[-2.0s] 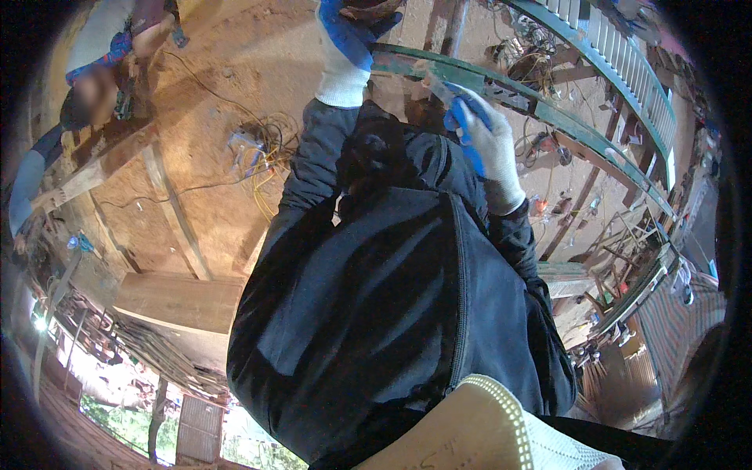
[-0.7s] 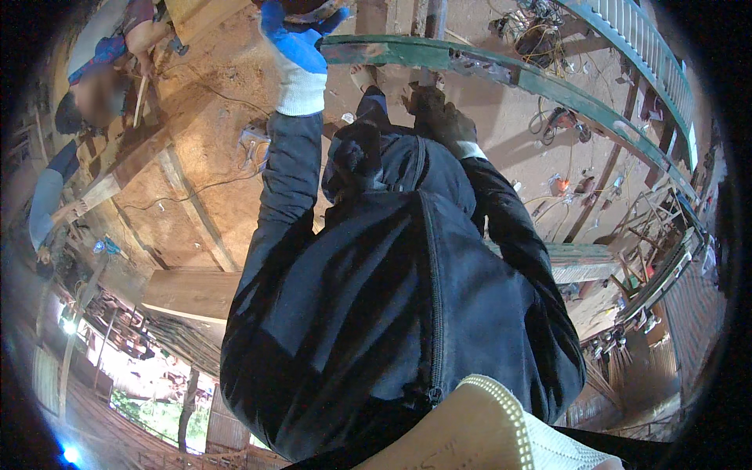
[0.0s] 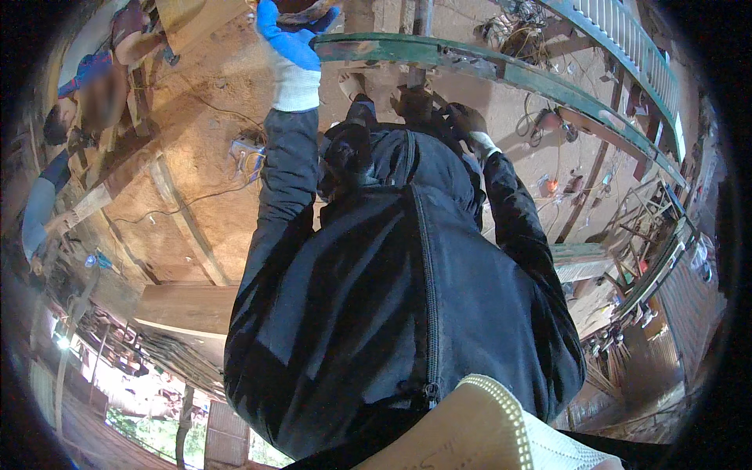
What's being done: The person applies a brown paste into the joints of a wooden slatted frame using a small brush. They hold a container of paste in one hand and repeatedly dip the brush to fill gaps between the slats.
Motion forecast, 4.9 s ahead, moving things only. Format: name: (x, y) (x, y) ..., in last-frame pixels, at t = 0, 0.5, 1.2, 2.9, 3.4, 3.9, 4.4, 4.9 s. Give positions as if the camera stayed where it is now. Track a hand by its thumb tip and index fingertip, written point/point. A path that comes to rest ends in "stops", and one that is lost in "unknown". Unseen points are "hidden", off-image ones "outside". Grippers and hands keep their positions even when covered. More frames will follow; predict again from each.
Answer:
round container of brown paste: (301, 8) (310, 6) outside outside outside stops
small flat paste applicator: hidden hidden outside outside outside (371, 39) (366, 55) (369, 52)
left hand: (256, 10)/outside (266, 7)/outside (300, 16)/outside (310, 11)/outside (315, 4)/outside (319, 4)/outside (318, 7)/(331, 2) outside
right hand: (444, 109)/(444, 107) (452, 130)/(452, 131) (346, 5)/outside outside outside (407, 63)/(394, 40) (384, 86)/(373, 54) (387, 87)/(382, 51)

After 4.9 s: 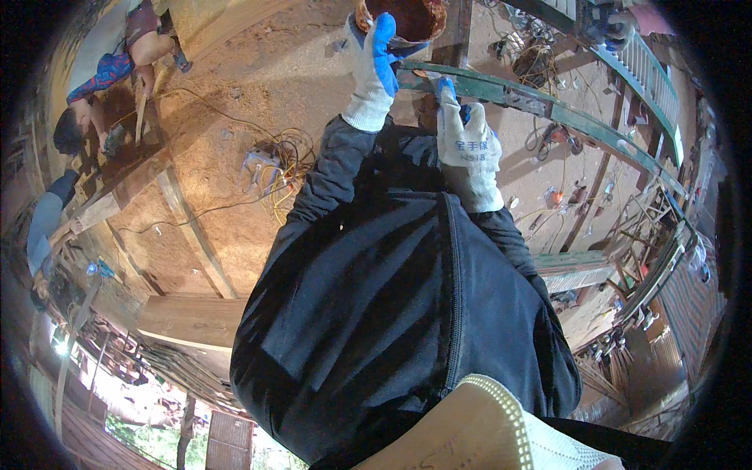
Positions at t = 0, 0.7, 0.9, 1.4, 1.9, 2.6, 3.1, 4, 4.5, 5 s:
small flat paste applicator: (431, 81) (432, 88) (428, 89) (442, 83) (447, 93) (433, 90) (422, 89) (423, 82) (444, 91) (449, 84)
right hand: (445, 116)/(446, 82) (439, 123)/(439, 89) (440, 123)/(438, 91) (450, 119)/(449, 90) (458, 125)/(454, 98) (444, 124)/(440, 92) (433, 124)/(430, 92) (438, 124)/(431, 87) (452, 123)/(449, 96) (456, 119)/(452, 91)

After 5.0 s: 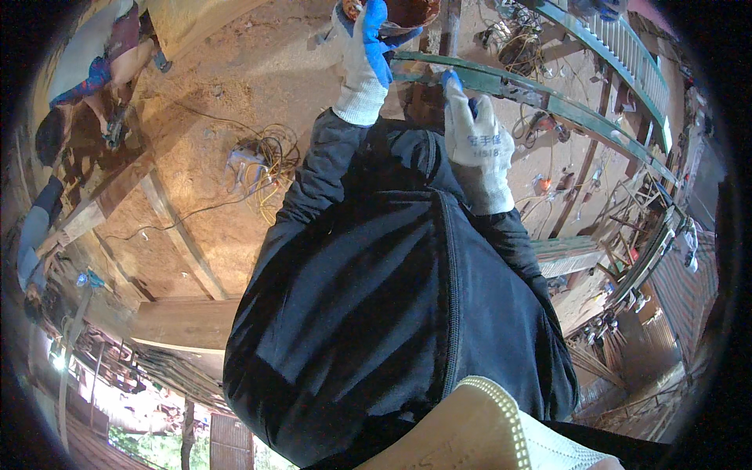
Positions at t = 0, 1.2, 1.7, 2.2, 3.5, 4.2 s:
round container of brown paste: (392, 9) outside outside (382, 0) (373, 3) (390, 1)
small flat paste applicator: (442, 75) (519, 51) (485, 68) (465, 85) (445, 76) (560, 76)
left hand: (369, 5)/outside (390, 0)/outside (389, 7)/(356, 6) (362, 9)/(368, 1) (345, 9)/outside (378, 8)/(376, 11)
right hand: (449, 112)/(445, 83) (521, 77)/(517, 50) (493, 96)/(489, 71) (482, 117)/(479, 89) (463, 120)/(455, 79) (558, 87)/(557, 75)

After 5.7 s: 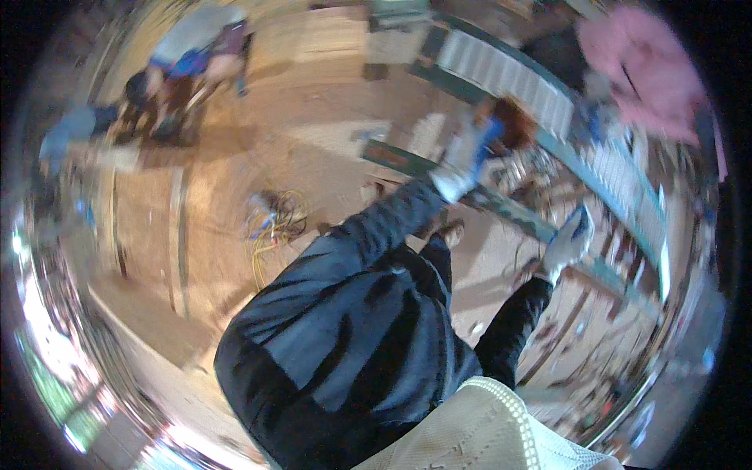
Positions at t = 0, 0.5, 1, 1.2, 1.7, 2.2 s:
round container of brown paste: (505, 126) (444, 96) (454, 97) (455, 103) (442, 86) (603, 171)
small flat paste applicator: (584, 207) (619, 242) (619, 229) (618, 227) (619, 235) hidden
left hand: (483, 121)/(489, 117) (427, 88)/(442, 73) (425, 86)/(445, 76) (435, 88)/(452, 75) (443, 79)/(440, 66) (611, 179)/(603, 155)
right hand: (577, 211)/(580, 205) (619, 249)/(622, 245) (617, 235)/(618, 230) (616, 236)/(617, 232) (614, 242)/(616, 242) (608, 253)/(611, 252)

